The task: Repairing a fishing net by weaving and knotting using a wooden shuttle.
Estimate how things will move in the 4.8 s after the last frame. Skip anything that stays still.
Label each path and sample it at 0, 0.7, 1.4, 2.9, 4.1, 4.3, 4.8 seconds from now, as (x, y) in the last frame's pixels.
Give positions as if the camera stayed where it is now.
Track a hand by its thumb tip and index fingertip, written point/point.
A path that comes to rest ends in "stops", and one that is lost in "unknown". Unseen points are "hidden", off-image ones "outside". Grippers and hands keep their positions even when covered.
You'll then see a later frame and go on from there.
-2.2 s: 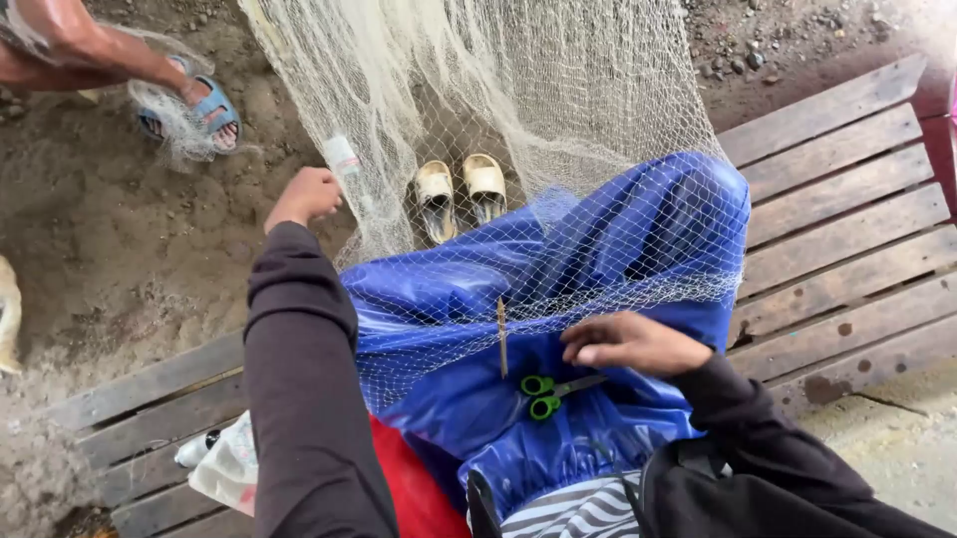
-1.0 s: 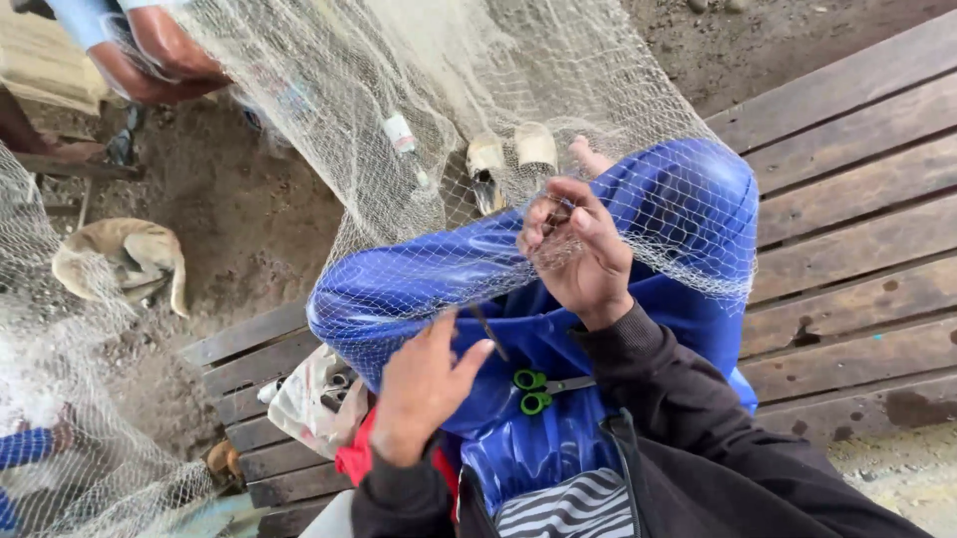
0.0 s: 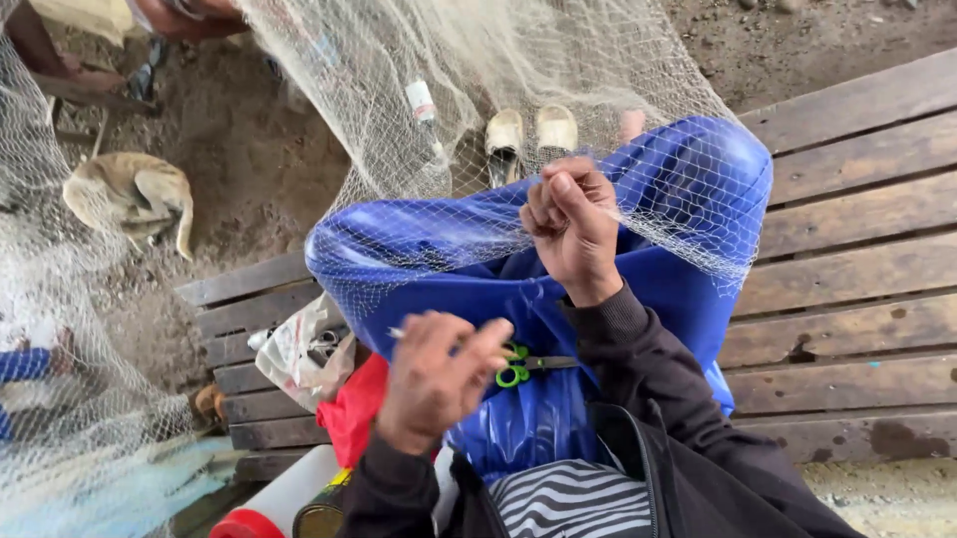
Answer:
wooden netting shuttle: (446, 342) (486, 165) (553, 167) (518, 329) (502, 209) (512, 200) (478, 262)
white fishing net: (508, 142) (495, 124) (499, 120) (488, 169) (499, 166) (506, 158) (511, 180)
left hand: (503, 359)/(507, 327) (511, 160)/(503, 161) (565, 204)/(559, 138) (525, 319)/(527, 282) (519, 212)/(511, 200) (536, 210)/(532, 176) (560, 303)/(574, 299)
right hand: (558, 180)/(548, 171) (556, 191)/(548, 195) (557, 192)/(554, 193) (549, 196)/(542, 196) (552, 197)/(546, 199) (555, 196)/(550, 198) (554, 194)/(546, 191)

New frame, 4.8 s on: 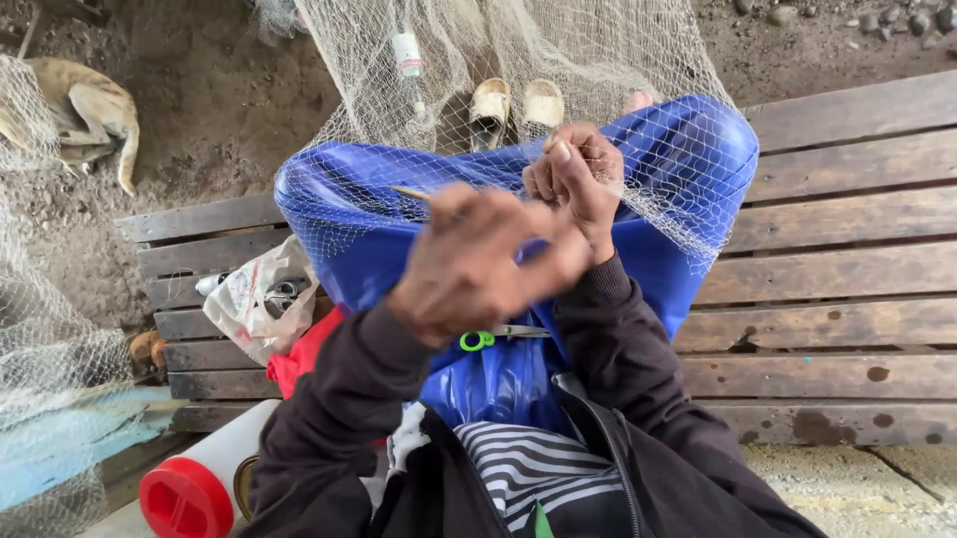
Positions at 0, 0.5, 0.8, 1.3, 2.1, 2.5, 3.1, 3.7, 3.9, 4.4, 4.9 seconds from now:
wooden netting shuttle: (467, 214) (445, 153) (457, 148) (458, 164) (465, 137) (461, 127) (459, 134) (548, 249) (452, 342) (505, 318) (508, 323)
white fishing net: (516, 127) (508, 116) (518, 111) (519, 121) (530, 109) (529, 97) (524, 99) (525, 119) (528, 122) (522, 133) (520, 139)
left hand: (568, 243)/(579, 243) (501, 151)/(514, 145) (521, 137)/(516, 139) (514, 161)/(525, 156) (522, 120)/(529, 128) (512, 117)/(516, 135) (521, 136)/(529, 138) (597, 314)/(604, 290) (510, 319)/(516, 299) (538, 304)/(560, 270) (535, 309)/(559, 272)
right hand: (558, 148)/(549, 144) (560, 145)/(547, 149) (564, 143)/(552, 142) (560, 141)/(549, 142) (563, 138)/(556, 146) (560, 139)/(553, 145) (562, 140)/(553, 148) (565, 139)/(553, 140) (559, 138)/(548, 139) (561, 170)/(545, 172) (568, 181)/(546, 177)

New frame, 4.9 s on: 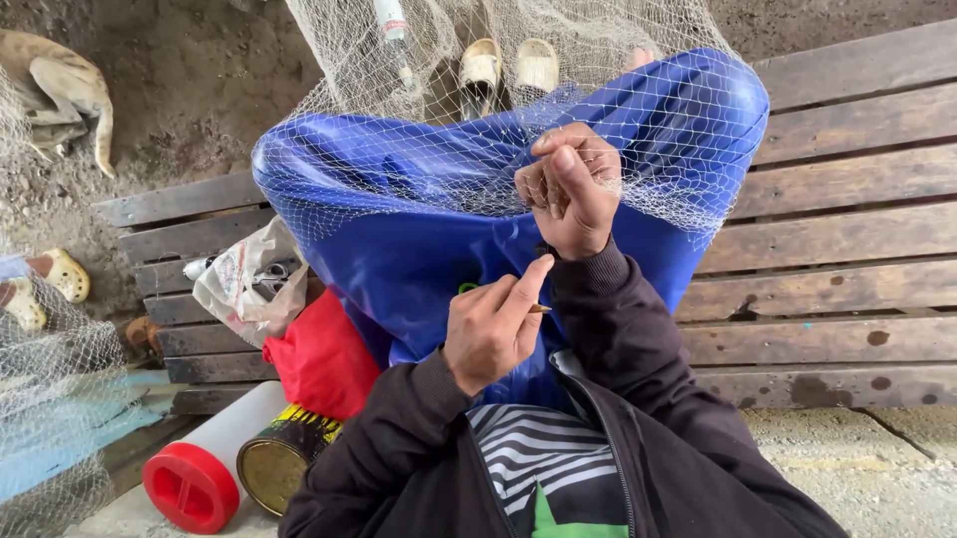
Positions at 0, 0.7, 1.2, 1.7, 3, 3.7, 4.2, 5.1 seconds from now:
wooden netting shuttle: (502, 309) (417, 223) (440, 159) (484, 138) (448, 144) (441, 143) (456, 125) (450, 122)
white fishing net: (508, 112) (505, 116) (495, 103) (484, 88) (531, 101) (519, 104) (536, 98) (527, 101)
left hand: (531, 294)/(554, 255) (464, 227)/(485, 192) (502, 136)/(494, 138) (550, 144)/(547, 99) (517, 133)/(524, 148) (529, 129)/(534, 141) (535, 114)/(511, 173) (527, 148)/(509, 160)
right hand: (562, 156)/(538, 153) (560, 136)/(542, 144) (558, 138)/(542, 144) (548, 136)/(535, 133) (566, 126)/(552, 140) (561, 124)/(548, 137) stops

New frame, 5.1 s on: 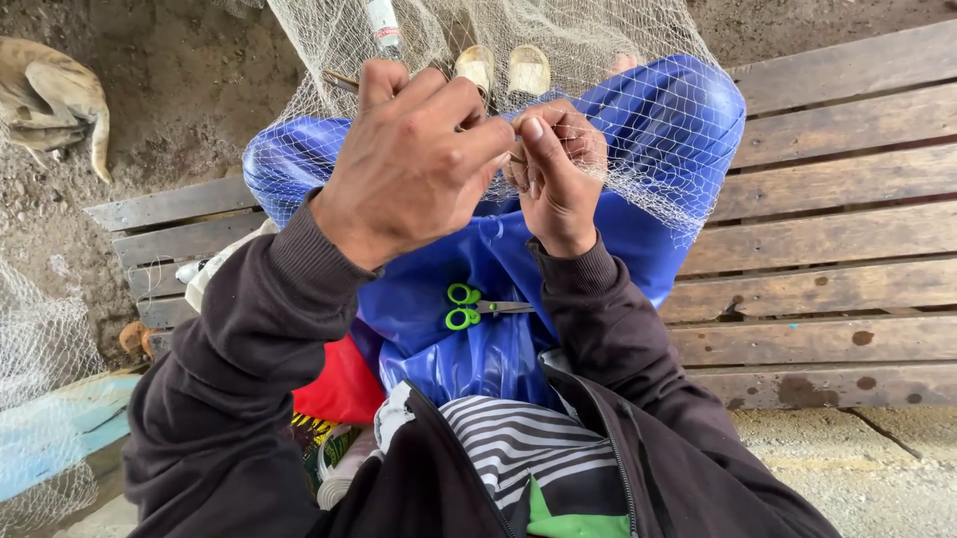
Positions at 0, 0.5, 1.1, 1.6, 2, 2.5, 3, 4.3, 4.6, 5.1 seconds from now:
wooden netting shuttle: (425, 118) (472, 197) (437, 302) (468, 306) (458, 296) (404, 166) (438, 124) (398, 133) (389, 123) (479, 144)
white fishing net: (501, 99) (492, 102) (486, 107) (477, 116) (473, 117) (470, 112) (482, 97) (467, 90) (506, 96) (483, 81)
left hand: (500, 143)/(482, 155) (532, 193)/(548, 197) (464, 284)/(489, 248) (495, 287)/(521, 256) (495, 290)/(517, 253) (435, 171)/(442, 146) (470, 120)/(467, 123) (461, 108)/(465, 119) (457, 91)/(465, 91) (530, 163)/(546, 107)
right hand: (531, 119)/(520, 134) (529, 125)/(523, 143) (519, 136)/(507, 146) (541, 162)/(521, 158) (533, 156)/(519, 155) (535, 136)/(524, 138) (526, 140)/(523, 148) (530, 123)/(523, 130) (530, 123)/(522, 130) (526, 132)/(542, 147)

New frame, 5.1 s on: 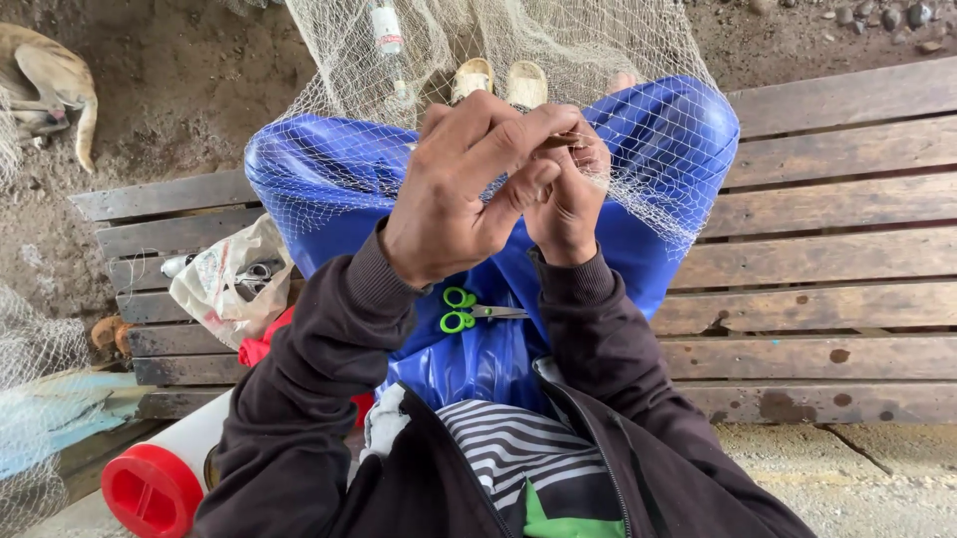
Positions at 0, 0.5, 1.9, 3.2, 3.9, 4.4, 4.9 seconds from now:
wooden netting shuttle: (501, 143) (384, 137) (396, 294) (416, 299) (428, 243) (446, 148) (456, 138)
white fishing net: (501, 87) (500, 111) (488, 119) (487, 119) (490, 121) (481, 96) (490, 98)
left hand: (549, 164)/(567, 112) (431, 119)/(463, 123) (420, 283)/(456, 278) (447, 286)/(486, 274) (483, 223)/(495, 175) (487, 121)/(482, 136) (496, 130)/(496, 132)
right hand: (540, 138)/(553, 153) (542, 128)/(532, 137) (520, 169)/(518, 169) (562, 147)/(536, 149) (574, 135)/(541, 135) (562, 135)/(542, 145) (563, 136)/(543, 147)

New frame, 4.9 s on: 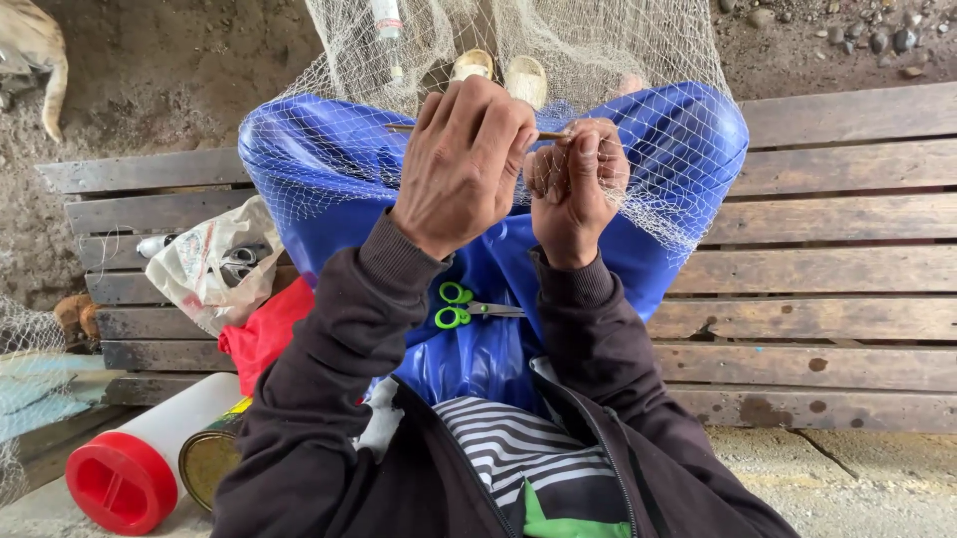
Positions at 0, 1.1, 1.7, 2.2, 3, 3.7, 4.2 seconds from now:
wooden netting shuttle: (481, 131) (553, 264) (464, 257) (417, 204) (416, 111) (517, 119) (434, 252)
white fishing net: (516, 93) (497, 123) (486, 123) (500, 116) (498, 112) (519, 70) (514, 116)
left hand: (525, 126)/(522, 128) (641, 292)/(686, 292) (487, 245)/(517, 229) (472, 195)/(509, 199) (489, 126)/(503, 129) (570, 148)/(585, 136) (543, 222)/(532, 177)
right hand: (588, 136)/(566, 146) (568, 142)/(558, 141) (557, 145)/(554, 148) (558, 152)/(557, 151) (565, 146)/(557, 145) (562, 158)/(571, 159) (567, 140)/(561, 144)

